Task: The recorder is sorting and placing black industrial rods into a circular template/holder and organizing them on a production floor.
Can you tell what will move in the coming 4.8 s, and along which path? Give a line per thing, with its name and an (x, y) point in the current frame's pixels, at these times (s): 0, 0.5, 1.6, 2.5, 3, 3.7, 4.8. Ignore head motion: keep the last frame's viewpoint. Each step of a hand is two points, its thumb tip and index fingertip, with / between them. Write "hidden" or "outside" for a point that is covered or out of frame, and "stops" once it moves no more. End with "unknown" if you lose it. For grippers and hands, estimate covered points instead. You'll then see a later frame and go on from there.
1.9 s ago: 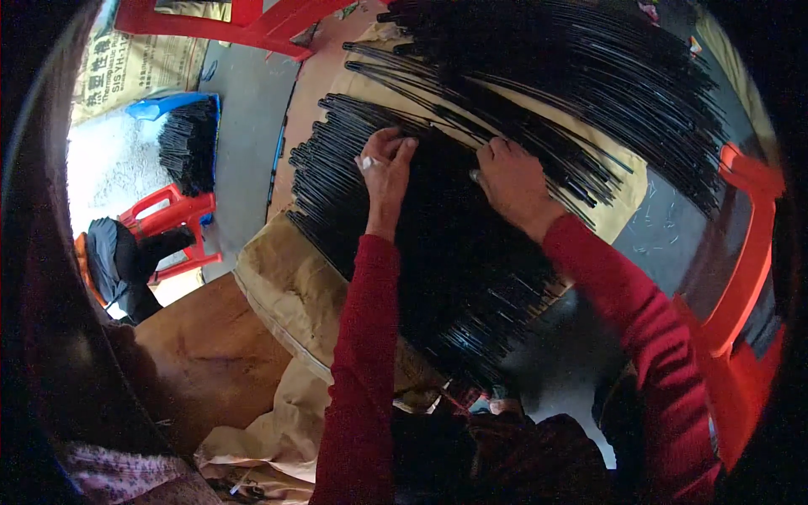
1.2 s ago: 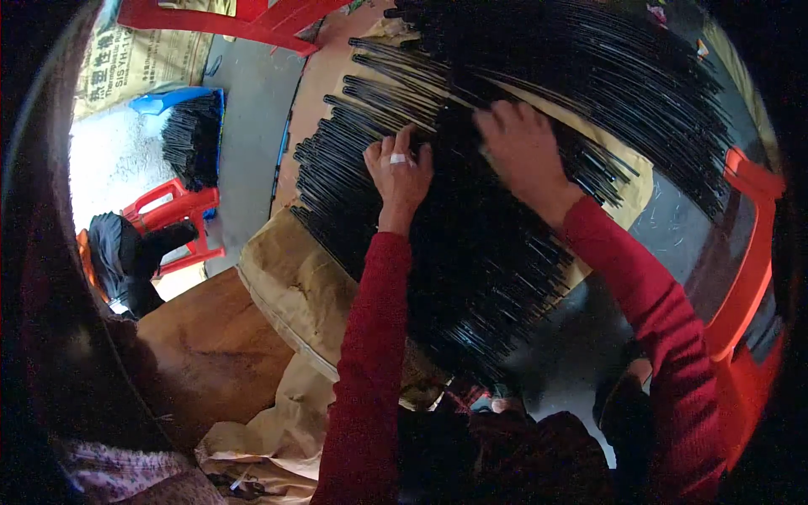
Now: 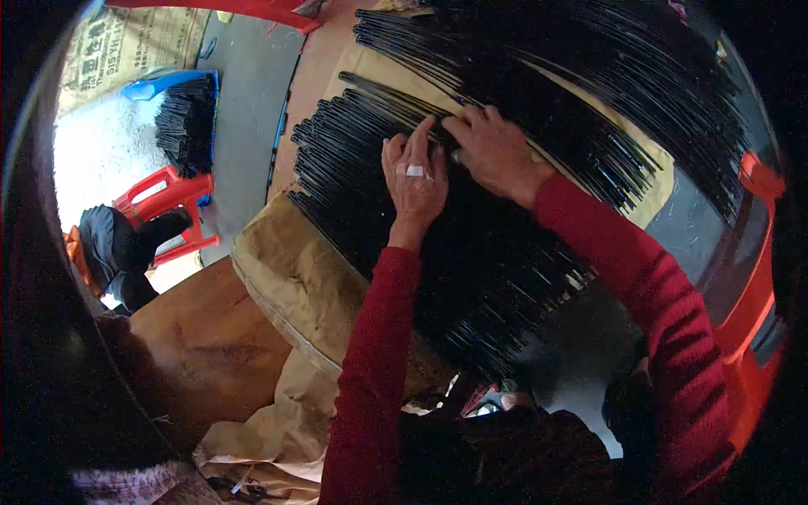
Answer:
bunch of black rods: (461, 133) (473, 120) (470, 124) (466, 122) (466, 124) (469, 120) hidden
left hand: (438, 150)/(433, 120) (437, 151)/(424, 118) (434, 156)/(415, 130) (423, 156)/(416, 143) (417, 161)/(412, 154) (419, 162)/(411, 146) (407, 169)/(397, 137)
right hand: (467, 149)/(455, 121) (493, 127)/(468, 93) (470, 158)/(460, 138) (448, 139)/(419, 126) (449, 134)/(435, 127) (448, 144)/(441, 125) (445, 148)/(454, 141)

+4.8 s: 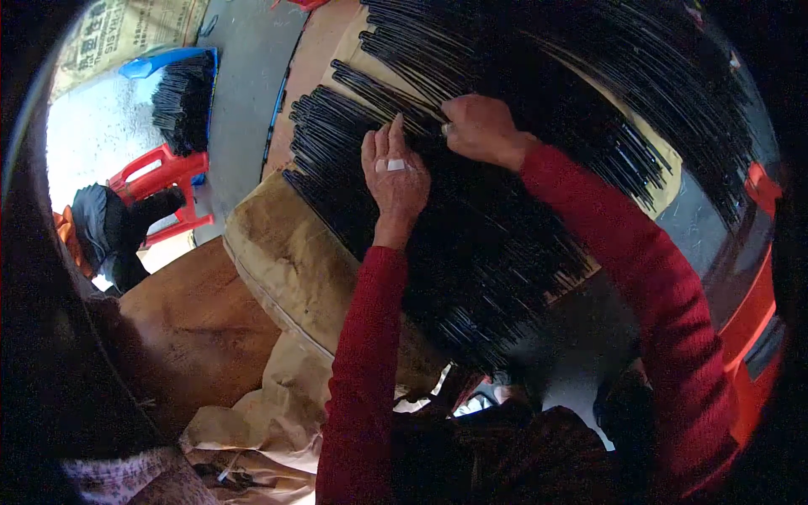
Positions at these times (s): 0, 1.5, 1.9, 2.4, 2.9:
bunch of black rods: (448, 126) (436, 139) (443, 134) (444, 132) (437, 133)
left hand: (408, 150)/(399, 116) (371, 163)/(352, 131) (375, 158)/(359, 131) (387, 147)/(370, 133) (381, 141)/(349, 127)
right hand: (449, 130)/(458, 124) (421, 173)/(435, 157) (433, 148)/(446, 134) (431, 142)/(445, 130) (422, 127)/(437, 128)

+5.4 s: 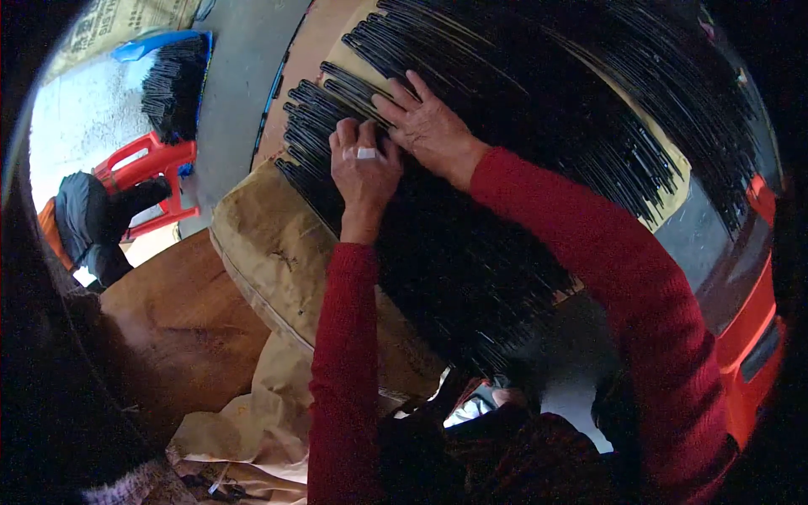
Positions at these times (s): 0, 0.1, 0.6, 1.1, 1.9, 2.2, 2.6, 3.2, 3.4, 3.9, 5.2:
bunch of black rods: (436, 136) (434, 128) (456, 112) (456, 107) hidden hidden hidden hidden hidden hidden hidden
bunch of black rods: hidden hidden hidden hidden (426, 153) (431, 143) (478, 140) (479, 143) (480, 144) hidden hidden
left hand: (386, 139)/(375, 130) (385, 138)/(374, 128) (365, 162)/(359, 151) (386, 149)/(368, 142) (358, 165)/(331, 137) (368, 154)/(338, 133) (387, 156)/(372, 137) (390, 161)/(402, 146) (390, 161)/(398, 146) (388, 164)/(385, 154) (371, 180)/(374, 170)
right hand: (403, 135)/(393, 120) (407, 136)/(400, 123) (435, 103)/(434, 92) (432, 117)/(432, 98) (416, 166)/(428, 145) (420, 151)/(426, 141) (472, 123)/(485, 119) (477, 125)/(485, 119) (474, 126)/(484, 118) (452, 137)/(442, 120) (434, 158)/(445, 156)

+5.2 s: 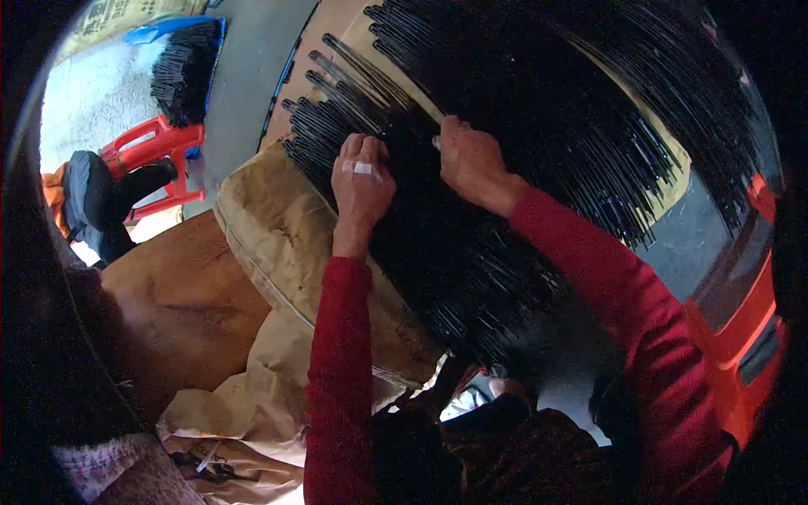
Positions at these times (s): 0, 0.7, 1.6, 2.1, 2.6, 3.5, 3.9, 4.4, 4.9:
bunch of black rods: hidden hidden (412, 140) (413, 147) (421, 157) (415, 157) (421, 140) (430, 133) hidden
left hand: (377, 161)/(381, 152) (395, 151)/(407, 127) (382, 123)/(356, 119) (388, 140)/(369, 132) (410, 158)/(409, 152) (402, 159)/(397, 158) (409, 140)/(398, 138) (397, 155)/(402, 137) (370, 138)/(362, 130)
right hand: (439, 143)/(450, 141) (464, 148)/(469, 143) (434, 149)/(435, 147) (442, 148)/(441, 146) (442, 150)/(445, 148) (435, 149)/(434, 142) (438, 139)/(435, 127) (425, 152)/(409, 143) (431, 164)/(425, 159)

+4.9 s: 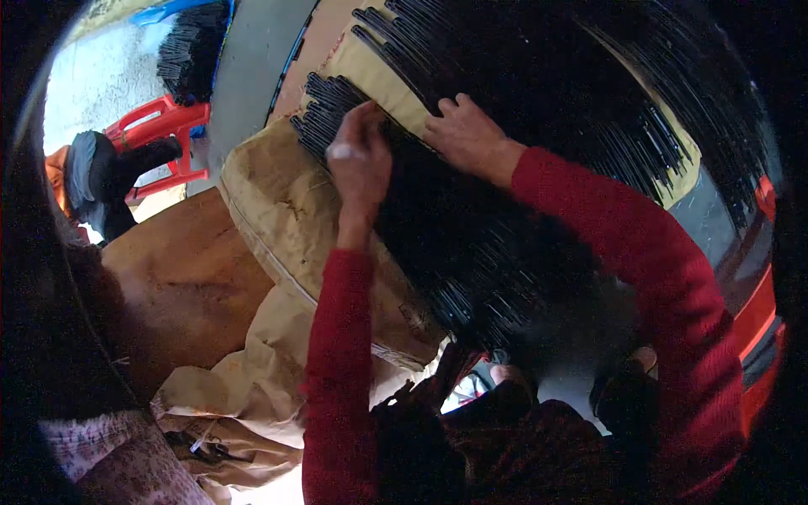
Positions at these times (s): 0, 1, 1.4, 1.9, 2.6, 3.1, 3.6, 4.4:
bunch of black rods: hidden (392, 156) (392, 150) (399, 145) (428, 132) (442, 128) (499, 140) (453, 123)
left hand: (379, 112)/(372, 104) (358, 116)/(340, 125) (380, 118)/(339, 129) (386, 112)/(347, 118) (382, 84)/(387, 95) (404, 109)/(387, 96) (402, 96)/(386, 106) (408, 98)/(403, 106)
right hand: (440, 143)/(435, 137) (446, 142)/(426, 134) (450, 145)/(421, 135) (456, 145)/(427, 135) (434, 157)/(465, 150) (436, 140)/(458, 135) (484, 104)/(496, 129) (446, 98)/(447, 76)

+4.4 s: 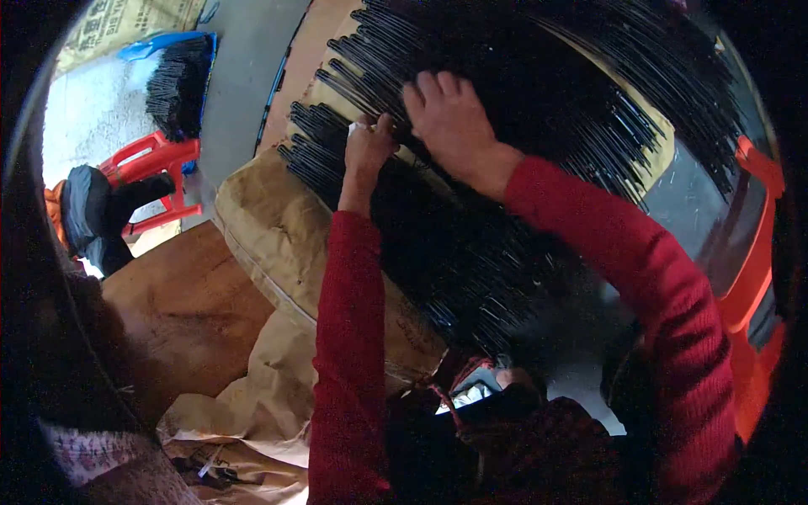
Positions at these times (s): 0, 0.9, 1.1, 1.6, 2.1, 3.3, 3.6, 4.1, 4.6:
bunch of black rods: hidden (381, 179) (383, 174) (379, 181) (401, 161) (400, 145) (402, 155) (409, 146) (432, 143)
left hand: (387, 119)/(383, 127) (362, 131)/(323, 143) (354, 141)/(328, 149) (318, 153)/(330, 140) (359, 125)/(377, 114) (357, 126)/(372, 117) (361, 127)/(380, 118) (366, 125)/(387, 115) (353, 113)/(385, 103)
right hand: (421, 113)/(419, 92) (427, 160)/(414, 152) (425, 161)/(413, 150) (428, 162)/(417, 152) (434, 157)/(421, 149) (365, 125)/(389, 130) (389, 169)/(412, 141) (405, 140)/(416, 119) (422, 118)/(441, 103)

